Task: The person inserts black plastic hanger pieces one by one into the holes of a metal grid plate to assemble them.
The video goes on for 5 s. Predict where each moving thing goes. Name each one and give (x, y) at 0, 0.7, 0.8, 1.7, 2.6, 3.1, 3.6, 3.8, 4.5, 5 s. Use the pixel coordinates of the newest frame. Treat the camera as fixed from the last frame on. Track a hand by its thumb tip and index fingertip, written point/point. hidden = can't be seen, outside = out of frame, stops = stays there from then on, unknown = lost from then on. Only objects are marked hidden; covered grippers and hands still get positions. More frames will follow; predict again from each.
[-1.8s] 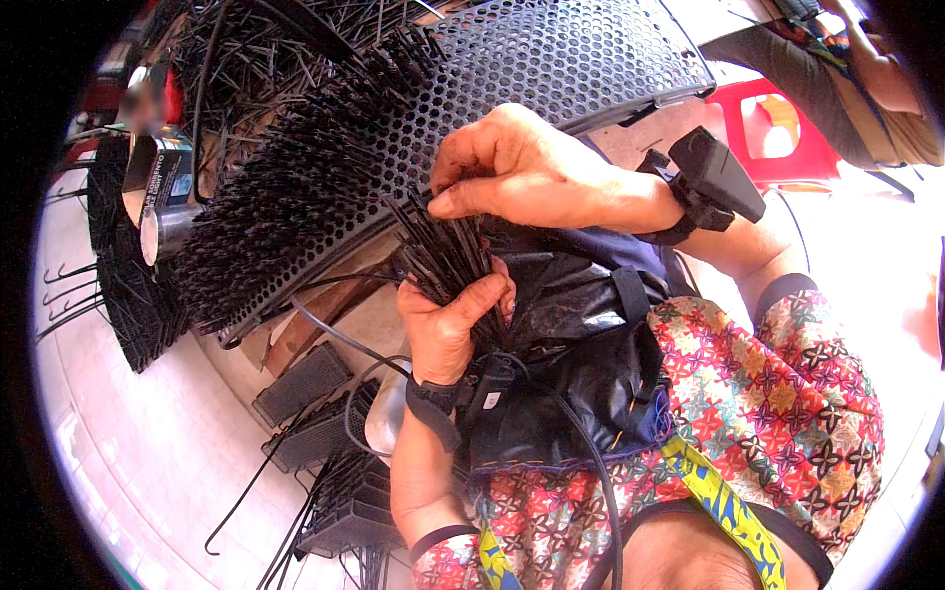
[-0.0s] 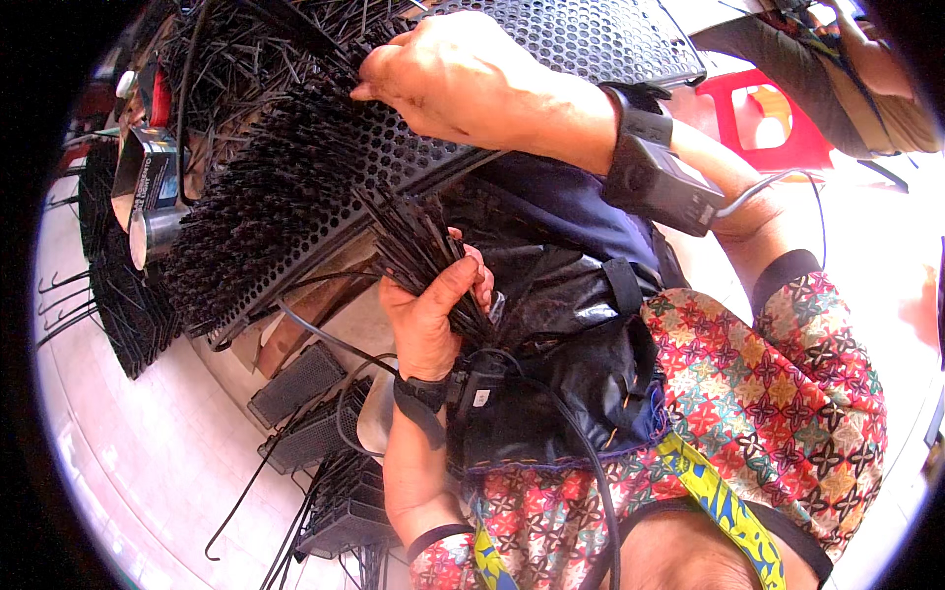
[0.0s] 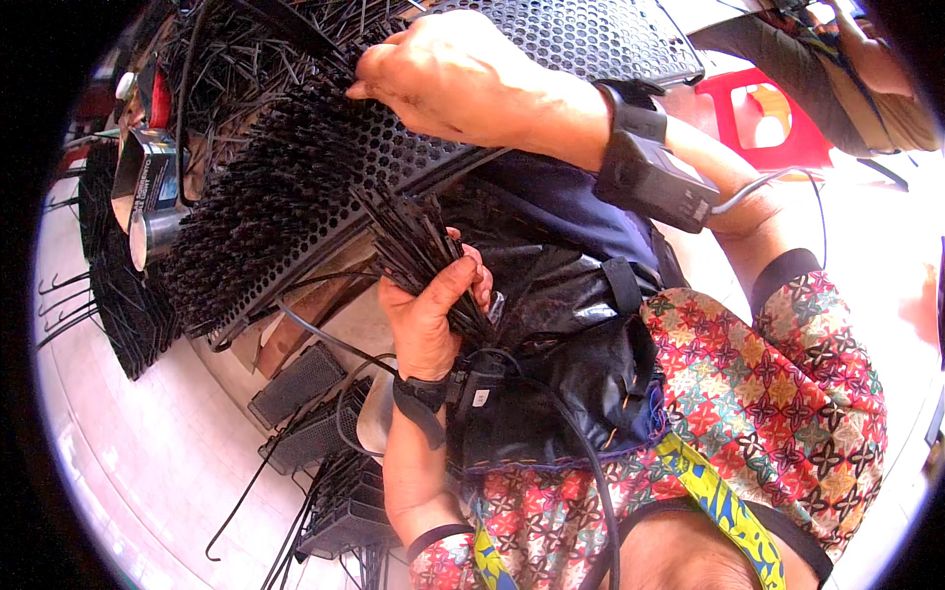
left hand: (470, 262)/(455, 234) (476, 255)/(457, 233) (474, 259)/(461, 240) (466, 252)/(452, 234) (466, 256)/(448, 230) (463, 254)/(449, 230) (467, 256)/(449, 228) (466, 256)/(448, 228) (474, 260)/(458, 235) (488, 273)/(473, 240)
right hand: (384, 106)/(380, 89) (435, 239)/(435, 211) (436, 226)/(437, 200) (405, 48)/(402, 39) (401, 87)/(397, 71) (350, 115)/(372, 101) (329, 132)/(333, 110) (329, 131)/(334, 110) (376, 123)/(379, 96) (416, 213)/(418, 194)

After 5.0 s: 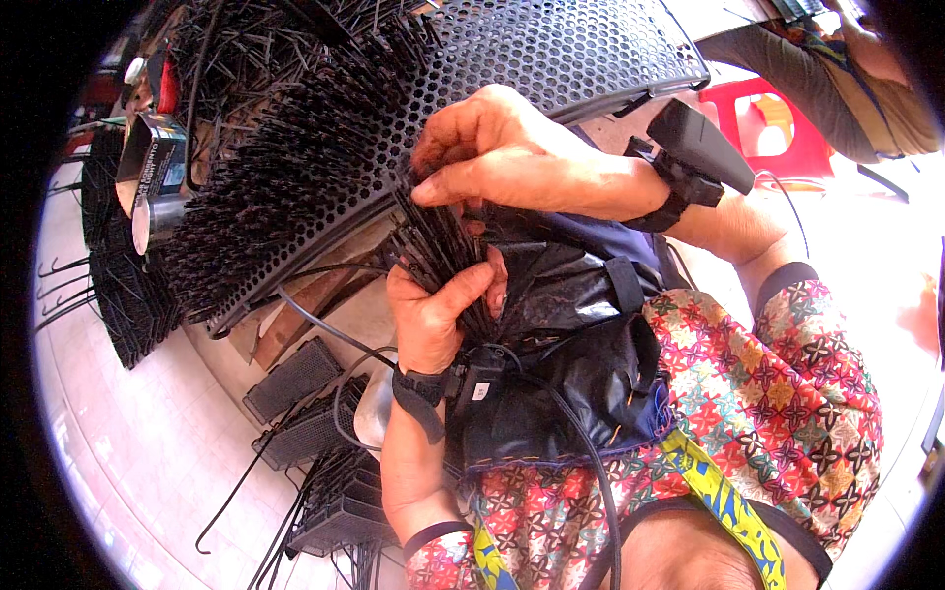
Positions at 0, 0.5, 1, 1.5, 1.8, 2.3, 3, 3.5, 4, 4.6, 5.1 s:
black plastic stick: hidden (469, 181) (449, 96) hidden hidden hidden hidden hidden hidden hidden hidden
small bunch of black plastic sticks: hidden hidden hidden hidden hidden hidden (456, 181) (477, 118) (439, 57) (421, 70) (411, 80)
left hand: (489, 265)/(476, 232) (477, 252)/(471, 228) (472, 255)/(466, 225) (482, 252)/(472, 221) (478, 252)/(469, 222) (478, 251)/(469, 221) (494, 259)/(486, 234) (485, 259)/(475, 223) (480, 254)/(468, 218) (475, 250)/(464, 216) (470, 250)/(458, 217)
right hand: (421, 202)/(423, 184) (453, 139)/(452, 144) (469, 41)/(461, 39) (383, 101)/(384, 86) (362, 131)/(366, 109) (392, 139)/(408, 95) (447, 187)/(444, 174) (481, 79)/(482, 82) (442, 42)/(454, 24) (417, 92)/(409, 71) (415, 96)/(403, 81)

